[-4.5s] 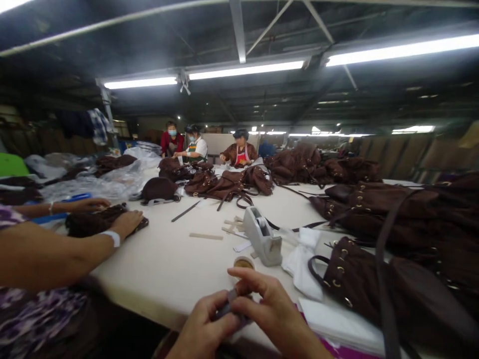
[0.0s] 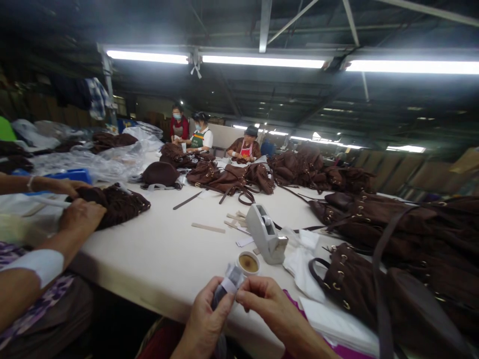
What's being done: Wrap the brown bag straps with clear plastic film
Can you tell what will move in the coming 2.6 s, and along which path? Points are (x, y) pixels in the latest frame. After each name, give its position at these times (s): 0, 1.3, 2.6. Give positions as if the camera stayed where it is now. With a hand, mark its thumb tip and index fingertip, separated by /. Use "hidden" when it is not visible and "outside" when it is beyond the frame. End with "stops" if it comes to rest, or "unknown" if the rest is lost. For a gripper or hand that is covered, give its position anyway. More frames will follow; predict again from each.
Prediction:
folded brown strap in plastic film: (227, 286) (232, 289) (244, 293)
left hand: (236, 290)/(235, 295) (241, 294)/(241, 296) (245, 300)/(249, 289)
right hand: (237, 296)/(244, 307) (242, 296)/(246, 310) (245, 313)/(247, 317)

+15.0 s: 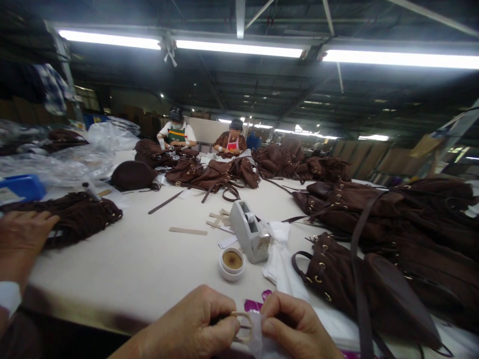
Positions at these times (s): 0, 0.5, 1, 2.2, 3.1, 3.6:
brown strap with metal buckle: (238, 325) (238, 337) (238, 305) (221, 318) (183, 294) (202, 305)
small clear plastic film sheet: (259, 336) (253, 348) (249, 325) (232, 320) (186, 289) (204, 297)
left hand: (235, 330)/(220, 346) (230, 337)/(219, 354) (242, 320)/(247, 328) (213, 330)/(220, 329) (176, 304)/(191, 306) (197, 322)/(201, 339)
right hand: (257, 323)/(265, 330) (252, 344)/(248, 344) (237, 306)/(238, 304) (225, 321)/(214, 318) (195, 286)/(201, 310) (186, 317)/(184, 312)

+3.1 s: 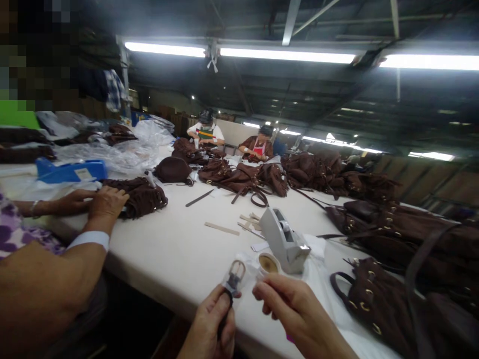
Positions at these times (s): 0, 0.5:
brown strap with metal buckle: (233, 280) (253, 293)
small clear plastic film sheet: (235, 276) (255, 288)
left hand: (231, 287)/(237, 293) (252, 308)/(251, 324)
right hand: (252, 275)/(254, 298) (245, 301)/(237, 296)

